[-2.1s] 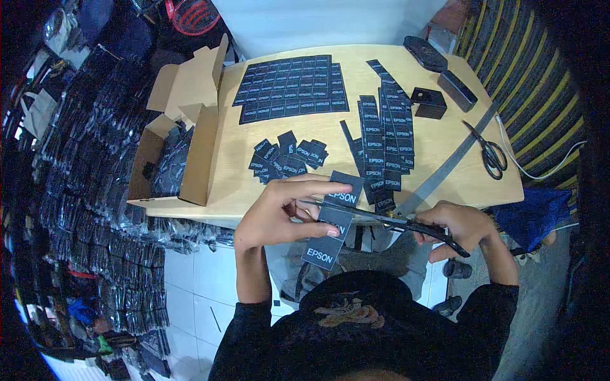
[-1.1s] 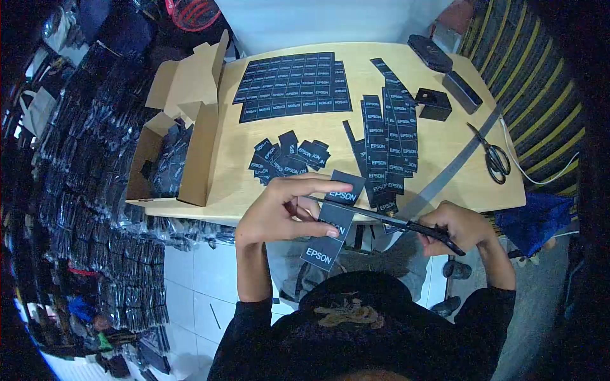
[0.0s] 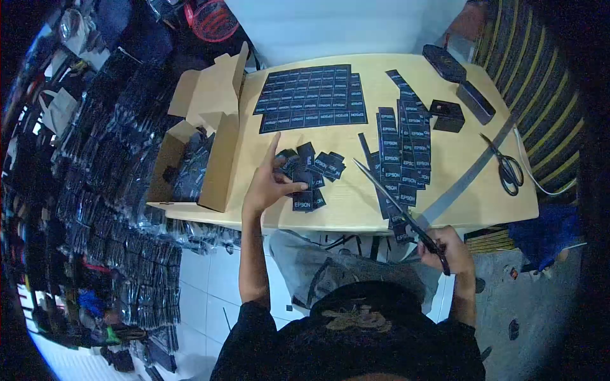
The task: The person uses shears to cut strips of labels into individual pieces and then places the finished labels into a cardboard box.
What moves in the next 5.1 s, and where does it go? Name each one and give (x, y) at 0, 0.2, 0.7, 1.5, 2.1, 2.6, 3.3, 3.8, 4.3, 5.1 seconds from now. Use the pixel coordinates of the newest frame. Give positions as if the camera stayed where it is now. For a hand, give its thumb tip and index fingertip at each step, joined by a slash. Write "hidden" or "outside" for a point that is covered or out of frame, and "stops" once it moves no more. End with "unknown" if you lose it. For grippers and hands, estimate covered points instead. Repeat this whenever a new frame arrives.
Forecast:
large black shears: (410, 221) (384, 214) (363, 181) (411, 240) (405, 248) (405, 248) (406, 248) (409, 242) (430, 229) (437, 233)
short black EPSON label strip: (302, 190) (299, 186) (341, 215) (335, 204) (353, 226) (354, 228) (352, 229) (344, 230) (298, 175) hidden
left hand: (304, 187)/(277, 134) (301, 184)/(286, 148) (342, 211)/(322, 154) (344, 222)/(338, 184) (353, 245)/(363, 206) (354, 249)/(365, 207) (353, 248)/(363, 200) (345, 246)/(354, 197) (311, 189)/(301, 161) (392, 149)/(381, 133)
right hand: (417, 262)/(425, 254) (393, 260)/(402, 252) (350, 242)/(356, 224) (423, 296)/(419, 266) (426, 294)/(426, 269) (425, 293)/(428, 270) (424, 288)/(431, 270) (425, 278)/(437, 264) (444, 274)/(455, 265) (426, 277)/(433, 275)

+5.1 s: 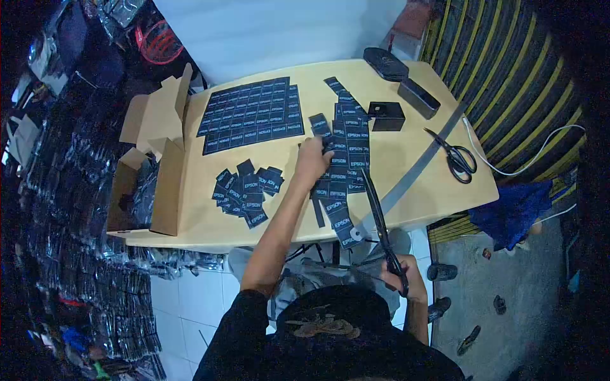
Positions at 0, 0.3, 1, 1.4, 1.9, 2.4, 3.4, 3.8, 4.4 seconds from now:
large black shears: (383, 233) (375, 220) (358, 154) (358, 137) (384, 119) (386, 111) (432, 107) (432, 111) (391, 116)
long black EPSON label strip: (325, 148) (322, 157) (336, 198) (342, 178) (370, 163) (368, 160) (390, 143) (368, 153) (347, 174)
long black EPSON label strip: hidden hidden hidden (327, 175) (318, 158) (342, 162) (342, 132) (341, 145) hidden
left hand: (330, 156)/(318, 142) (322, 136)/(317, 125) (341, 212)/(342, 189) (329, 169)/(325, 158) (317, 140)/(314, 133) (353, 142)/(353, 136) (339, 131)/(341, 106) (336, 142)/(338, 124) (338, 167)/(326, 139)
right hand: (379, 277)/(386, 274) (369, 259)/(377, 258) (348, 176)/(347, 187) (342, 166)/(342, 166) (372, 148)/(372, 147) (369, 151)/(367, 147) (392, 149)/(400, 138) (371, 164)/(384, 153) (361, 178)/(375, 156)

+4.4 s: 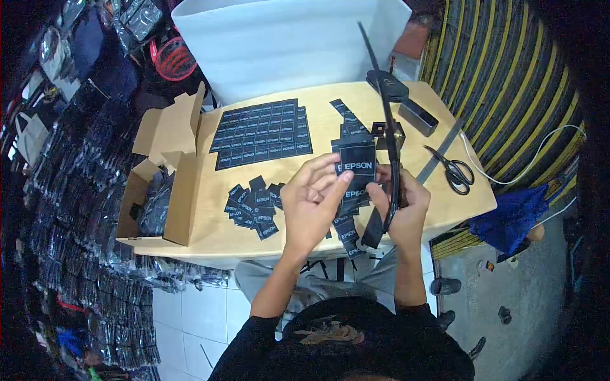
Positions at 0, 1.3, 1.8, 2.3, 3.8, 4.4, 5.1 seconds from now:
large black shears: (391, 133) (414, 145) (413, 146) (409, 141) (419, 144) (422, 145) (427, 145)
long black EPSON label strip: (356, 178) (356, 210) (355, 210) (352, 209) (356, 214) stops
left hand: (347, 178)/(336, 154) (343, 193)/(340, 182) (342, 192)/(340, 184) (339, 189)/(336, 180) (346, 223)/(334, 186) (346, 225)/(335, 191) (346, 228)/(342, 206)

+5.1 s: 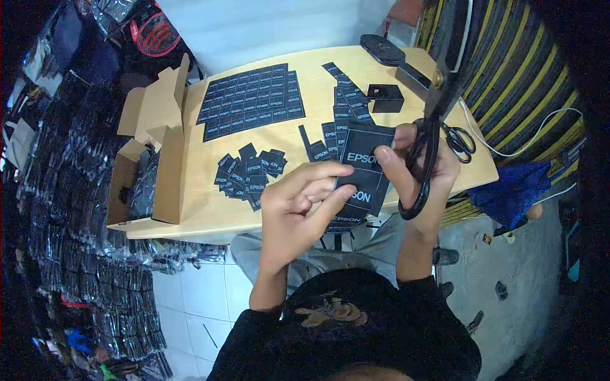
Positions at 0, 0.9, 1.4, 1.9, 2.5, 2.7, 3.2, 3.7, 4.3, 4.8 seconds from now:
large black shears: (438, 100) (431, 149) (411, 208) (397, 203) (396, 203) (396, 203) (396, 205) (392, 202) (401, 166) (384, 116)
long black EPSON label strip: (362, 178) (326, 169) (318, 176) (328, 183) (328, 183) (329, 184) (325, 189) (324, 191) (336, 179) (354, 188)
small black EPSON label: hidden hidden hidden hidden hidden hidden hidden (344, 146) (350, 138) (364, 153)
left hand: (348, 193)/(343, 168) (318, 185)/(316, 136) (306, 181)/(315, 138) (320, 187)/(333, 152) (320, 187)/(332, 152) (317, 191)/(328, 153) (319, 191)/(332, 156) (316, 193)/(330, 154) (326, 192)/(336, 153) (346, 201)/(348, 166)
right hand: (376, 149)/(393, 130) (436, 240)/(424, 192) (440, 269)/(432, 233) (426, 263)/(425, 236) (424, 263)/(423, 236) (425, 263)/(424, 236) (420, 256)/(426, 237) (413, 248)/(425, 237) (398, 207)/(397, 206) (366, 161)/(364, 173)

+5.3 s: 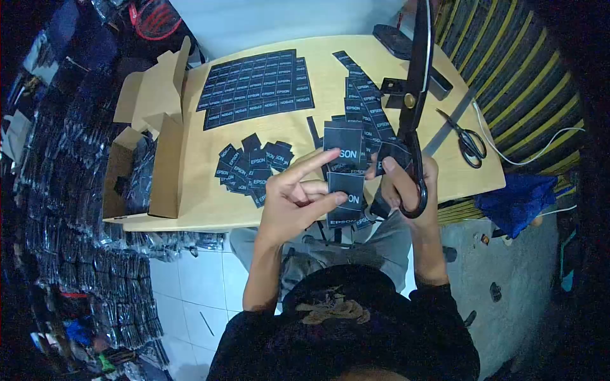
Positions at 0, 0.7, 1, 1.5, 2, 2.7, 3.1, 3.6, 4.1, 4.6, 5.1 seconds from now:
large black shears: (412, 110) (285, 113) (260, 117) (281, 118) (320, 142) (370, 89) (380, 94) (376, 219) stops
long black EPSON label strip: (345, 176) (265, 194) (242, 202) (256, 212) (305, 190) (298, 159) (302, 184) (267, 198) (297, 222) stops
small black EPSON label: (393, 158) (280, 142) (262, 139) (248, 157) hidden hidden hidden hidden hidden hidden hidden
left hand: (337, 198)/(332, 152) (263, 178)/(256, 154) (238, 197)/(225, 168) (254, 212)/(241, 187) (300, 189)/(276, 161) (296, 159)/(283, 140) (300, 175)/(286, 143) (271, 203)/(254, 157) (298, 236)/(299, 187) (300, 233)/(302, 184) (301, 232)/(304, 182)
right hand: (386, 158)/(374, 164) (286, 140)/(285, 147) (264, 142)/(269, 147) (287, 147)/(301, 145) (314, 197)/(319, 186) (365, 115)/(374, 117) (375, 126)/(380, 116) (406, 275)/(402, 233) (412, 271)/(406, 236) (410, 270)/(407, 239) (406, 265)/(408, 241)

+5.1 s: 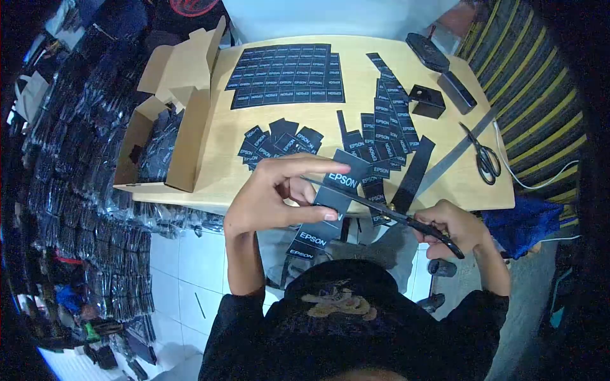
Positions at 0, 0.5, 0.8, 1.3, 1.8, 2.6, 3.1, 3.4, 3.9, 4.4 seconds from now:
large black shears: (398, 216) (393, 208) (399, 197) (342, 165) (308, 129) (366, 172) (383, 225) stops
long black EPSON label strip: (329, 205) (323, 203) (279, 180) (264, 172) (285, 150) (289, 175) (310, 201) (321, 208) stops
left hand: (331, 215)/(342, 166) (330, 204)/(338, 154) (285, 168)/(285, 134) (274, 162)/(264, 112) (288, 144)/(263, 96) (299, 174)/(288, 140) (318, 210)/(320, 167) (323, 220)/(334, 180) (327, 219)/(336, 179) (328, 219)/(338, 176)
right hand: (423, 261)/(425, 240) (414, 247)/(427, 233) (411, 239)/(423, 233) (337, 218)/(344, 201) (299, 170)/(304, 165) (370, 229)/(372, 218) (401, 272)/(395, 246) (403, 270)/(401, 248) (402, 268)/(403, 248) (399, 264)/(403, 249)

